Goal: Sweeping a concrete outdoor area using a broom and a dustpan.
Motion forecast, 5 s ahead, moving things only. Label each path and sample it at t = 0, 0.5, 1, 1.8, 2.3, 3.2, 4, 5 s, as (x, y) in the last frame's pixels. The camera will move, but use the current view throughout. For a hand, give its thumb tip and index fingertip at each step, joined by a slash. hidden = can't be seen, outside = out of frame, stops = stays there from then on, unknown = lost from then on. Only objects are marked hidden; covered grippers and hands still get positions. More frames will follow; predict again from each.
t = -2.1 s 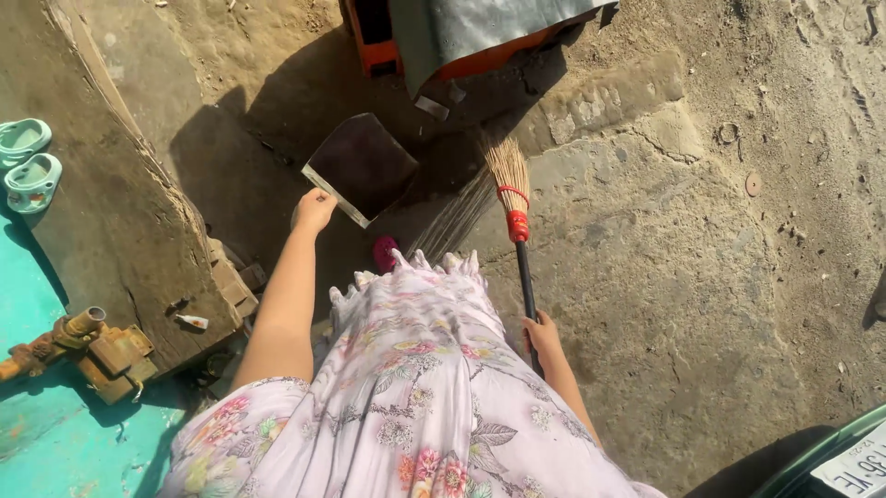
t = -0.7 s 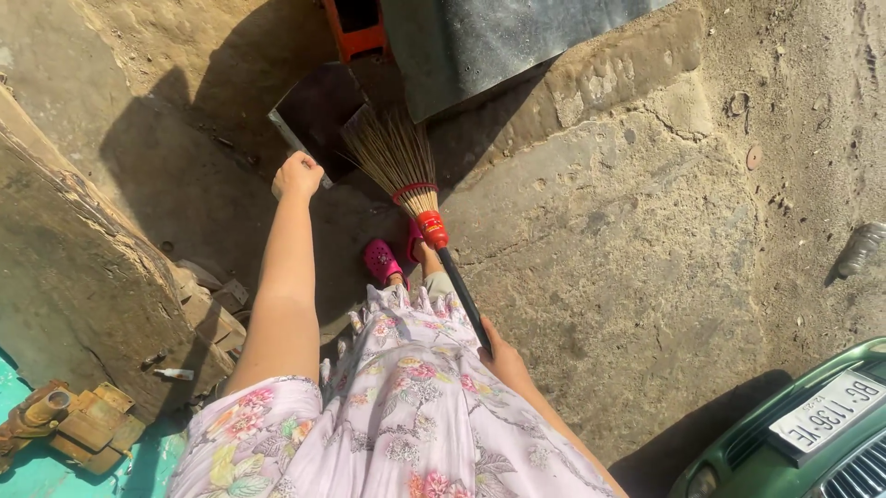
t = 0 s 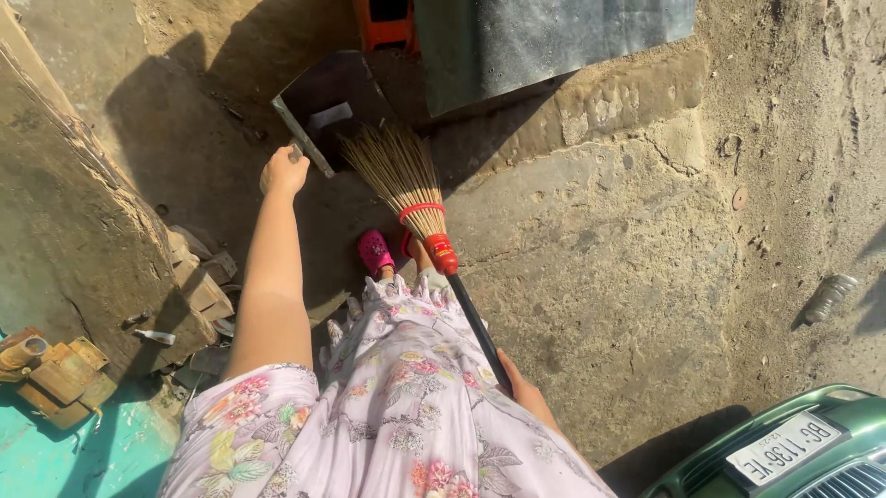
straw broom with red collar and black handle: (443, 256) (494, 245) (364, 129) (284, 115) outside outside outside outside
dustpan with wooden handle: (332, 113) (311, 177) (275, 287) (257, 302) (241, 250) (167, 169) (122, 106) outside
small white rectangular piece of litter: (330, 116) (315, 186) (277, 297) (260, 295) (247, 238) (165, 157) (113, 88) outside
left hand: (304, 158)/(290, 145) (269, 262)/(263, 251) (298, 378)/(290, 367) (323, 377)/(319, 370) (324, 320)/(325, 317) (250, 273)/(254, 269) (171, 220)/(180, 218) (39, 54)/(48, 66)
right hand: (494, 384)/(501, 350) (569, 366)/(568, 331) (483, 201)/(485, 198) outside outside outside outside outside

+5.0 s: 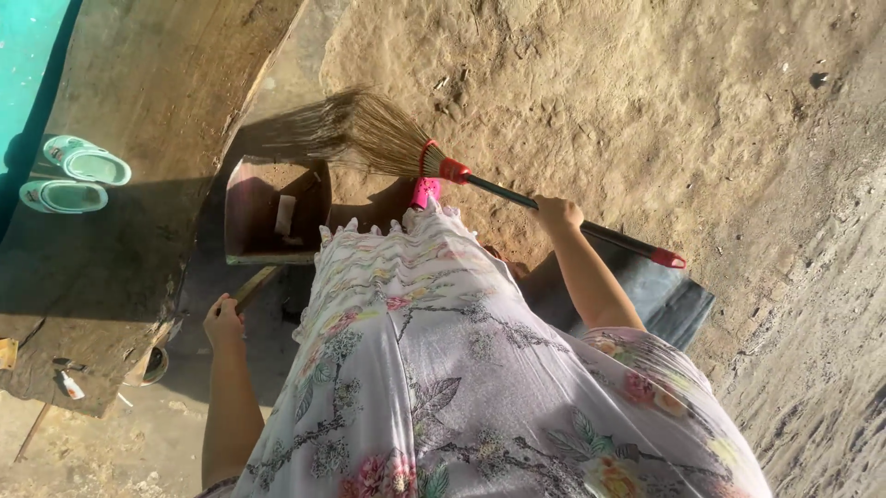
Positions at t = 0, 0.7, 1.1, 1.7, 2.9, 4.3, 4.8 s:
straw broom with red collar and black handle: (454, 172) outside (534, 102) (507, 128) (512, 109) (488, 181) (442, 231)
dustpan with wooden handle: (278, 212) (359, 147) (372, 142) (390, 110) (392, 99) (367, 147) (363, 161)
small white rectangular piece of litter: (285, 214) (368, 147) (376, 142) (389, 110) (388, 101) (366, 153) (365, 165)
left hand: (234, 297)/(230, 288) (306, 236)/(302, 229) (325, 216)/(320, 209) (351, 148)/(340, 143) (368, 129)/(355, 128) (353, 193)/(339, 192) (352, 210)/(347, 220)
right hand: (528, 211)/(537, 205) (547, 76)/(545, 56) (574, 180)/(571, 160) (529, 207)/(534, 190) (508, 220)/(521, 189) (519, 313)/(530, 274) (484, 358)/(487, 319)

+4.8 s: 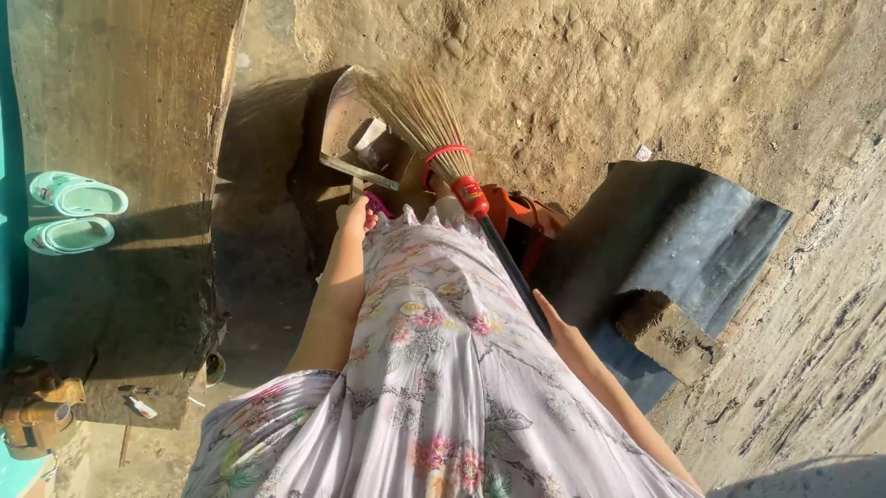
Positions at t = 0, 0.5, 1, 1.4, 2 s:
straw broom with red collar and black handle: (471, 198) (582, 160) (588, 138) (608, 138) (695, 109)
dustpan with wooden handle: (367, 131) (396, 100) outside (393, 48) outside
small white rectangular piece of litter: (370, 136) (400, 107) outside (397, 72) outside
left hand: (367, 190)/(364, 201) (330, 197)/(327, 206) (362, 92)/(359, 99) (338, 81)/(332, 71) outside
right hand: (541, 327)/(538, 287) (571, 276)/(594, 241) (570, 249)/(591, 217) (569, 240)/(593, 221) (618, 178)/(637, 178)

